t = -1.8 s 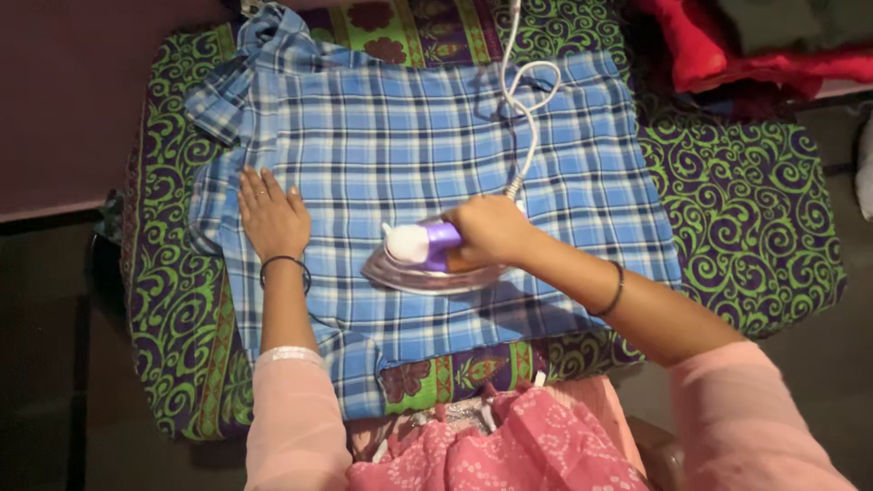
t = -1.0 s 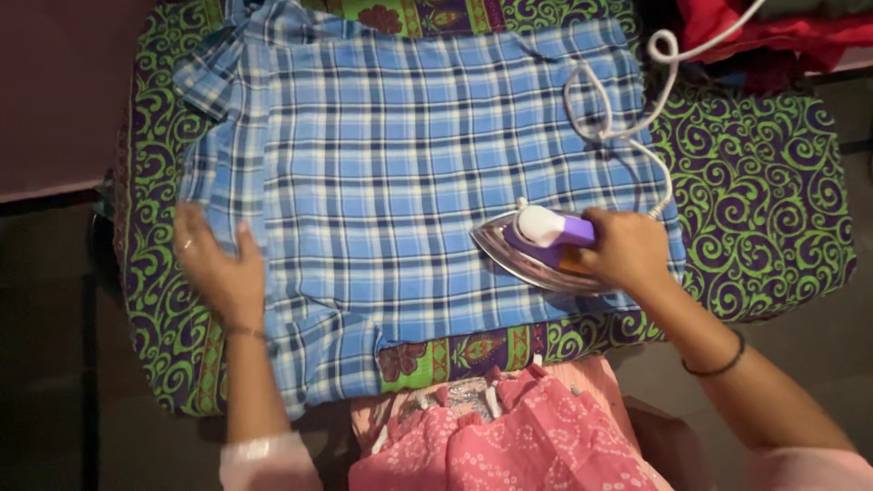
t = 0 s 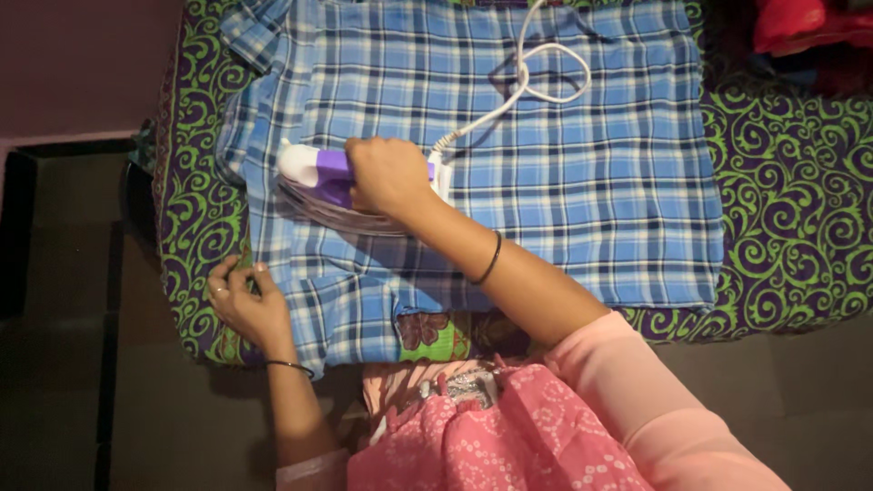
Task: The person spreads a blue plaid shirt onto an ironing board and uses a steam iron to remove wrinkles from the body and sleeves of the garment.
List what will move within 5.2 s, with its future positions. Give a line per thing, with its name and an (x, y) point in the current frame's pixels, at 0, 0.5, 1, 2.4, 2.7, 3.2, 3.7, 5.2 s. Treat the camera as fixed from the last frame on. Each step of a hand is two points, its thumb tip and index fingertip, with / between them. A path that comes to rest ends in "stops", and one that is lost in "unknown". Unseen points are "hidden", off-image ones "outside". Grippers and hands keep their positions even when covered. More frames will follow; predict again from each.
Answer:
purple and white iron: (352, 188) (365, 238) (360, 227) (372, 222) (421, 227) (537, 248) (547, 206) (741, 207)
left hand: (262, 268)/(255, 275) (262, 268)/(254, 276) (263, 269)/(254, 275) (260, 274)/(230, 263) (258, 274)/(230, 262) (338, 226)/(289, 203) (434, 212)/(391, 180) (491, 251)/(463, 198)
right hand: (360, 186)/(363, 166) (376, 235)/(373, 212) (362, 226)/(369, 203) (365, 222)/(374, 179) (412, 228)/(432, 197) (536, 244)/(565, 219) (544, 197)/(575, 181) (772, 204)/(811, 184)

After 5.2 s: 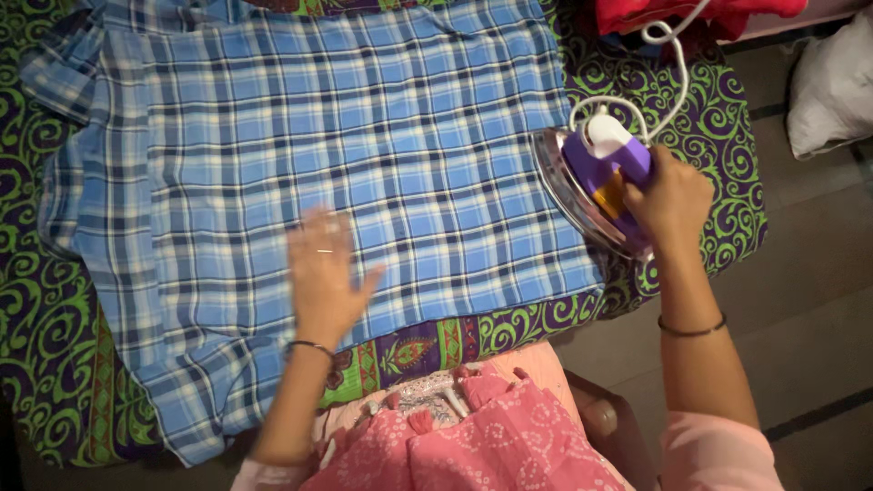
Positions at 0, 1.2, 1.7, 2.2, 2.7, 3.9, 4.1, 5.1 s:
purple and white iron: (600, 184) (561, 195) (543, 195) (454, 150) (352, 153) (401, 157) (460, 144) (534, 247)
left hand: (381, 266)/(341, 218) (398, 273)/(363, 219) (179, 225)/(135, 201) (186, 229)/(108, 212) (188, 229)/(101, 209) (165, 222)/(104, 211) (164, 221)/(102, 212) (144, 226)/(72, 206)
right hand: (623, 178)/(649, 156) (577, 187)/(598, 166) (564, 188)/(580, 165) (471, 142)/(480, 118) (360, 147)/(365, 117) (411, 154)/(412, 122) (471, 135)/(487, 111) (556, 254)/(564, 220)

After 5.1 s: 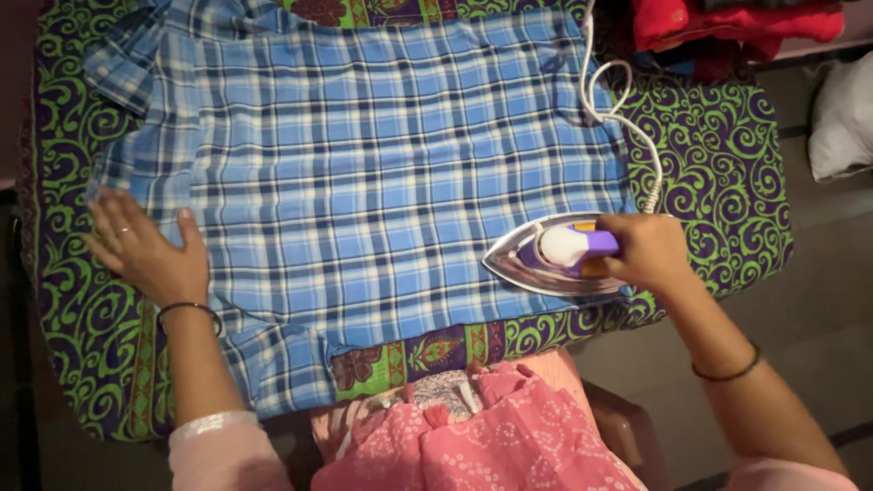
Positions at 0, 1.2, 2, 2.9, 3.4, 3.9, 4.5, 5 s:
purple and white iron: (562, 254) (347, 247) (296, 271) (428, 296) (415, 295) (590, 277) (637, 196) (625, 139)
left hand: (187, 215)/(123, 193) (163, 304)/(116, 297) (165, 305)/(115, 297) (288, 391)/(296, 369) (245, 293)/(192, 281) stops
right hand: (585, 263)/(594, 229) (358, 244)/(360, 219) (301, 259)/(301, 238) (451, 312)/(447, 270) (441, 307)/(446, 271) (625, 286)/(629, 255) (660, 187)/(690, 178) (645, 122)/(674, 116)

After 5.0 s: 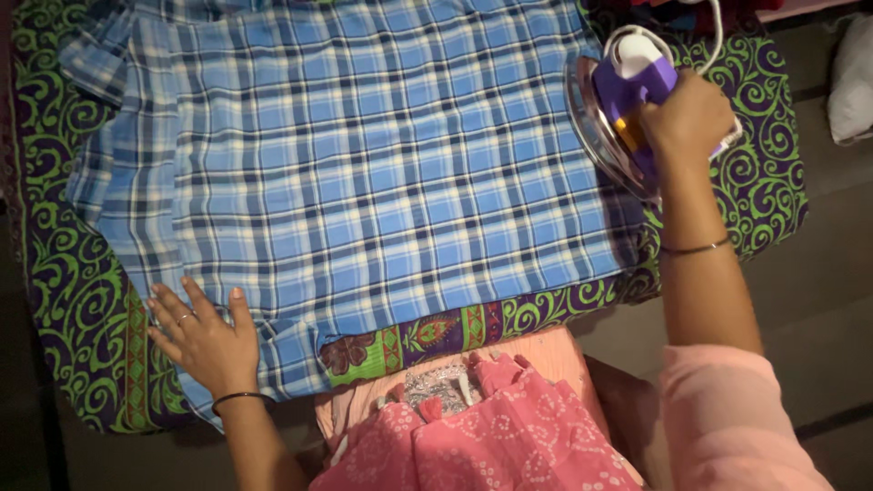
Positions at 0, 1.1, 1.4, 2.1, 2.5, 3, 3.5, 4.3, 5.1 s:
purple and white iron: (625, 116) (606, 82) (598, 45) (583, 50) (621, 136) (604, 194) (573, 97) (546, 62) (508, 162)
right hand: (646, 97)/(676, 90) (609, 47)/(654, 42) (601, 6)/outside (598, 29)/(630, 10) (638, 126)/(668, 100) (638, 199)/(649, 162) (591, 83)/(615, 62) (558, 53)/(582, 31) (532, 153)/(542, 122)

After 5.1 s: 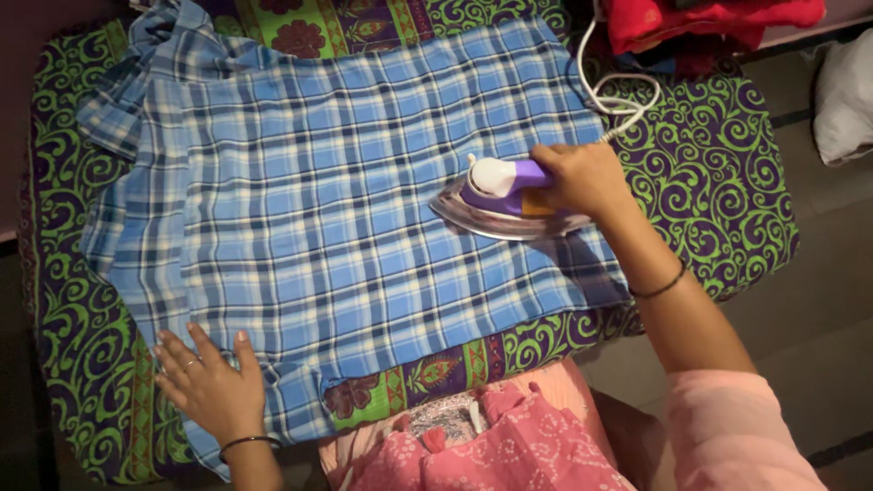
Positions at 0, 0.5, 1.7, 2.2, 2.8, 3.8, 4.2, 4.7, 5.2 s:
purple and white iron: (507, 199) (473, 87) (467, 236) (368, 204) (357, 216) (566, 219) (465, 219) (331, 220) (275, 233)
left hand: (240, 335)/(190, 325) (241, 339)/(191, 329) (240, 336)/(187, 326) (245, 336)/(190, 328) (240, 340)/(183, 331) (174, 264)/(147, 235) (166, 254)/(123, 231) (149, 253)/(110, 232) (160, 251)/(109, 234)
right hand: (531, 190)/(539, 160) (494, 68)/(501, 50) (482, 230)/(491, 198) (382, 197)/(381, 169) (373, 209)/(377, 189) (587, 209)/(601, 187) (479, 217)/(494, 191) (341, 212)/(343, 185) (281, 219)/(277, 199)

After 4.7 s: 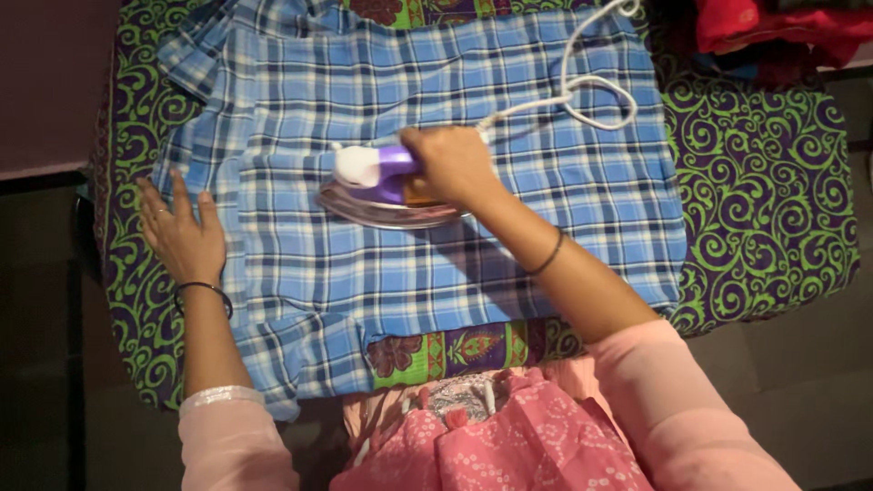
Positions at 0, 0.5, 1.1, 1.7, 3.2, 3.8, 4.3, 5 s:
purple and white iron: (393, 185) (336, 190) (544, 210) (644, 238) (343, 278) (320, 255) (446, 256) (446, 256)
left hand: (209, 194)/(175, 169) (219, 195)/(173, 171) (216, 194)/(170, 171) (200, 237)/(157, 221) (252, 330)/(176, 316) (254, 335)/(177, 319) (251, 333)/(173, 319) (248, 329)/(176, 320)
right hand: (405, 178)/(412, 151) (344, 177)/(343, 156) (565, 209)/(583, 183) (672, 239)/(692, 219) (349, 273)/(343, 244) (323, 259)/(329, 220) (510, 225)/(510, 206) (658, 254)/(663, 256)

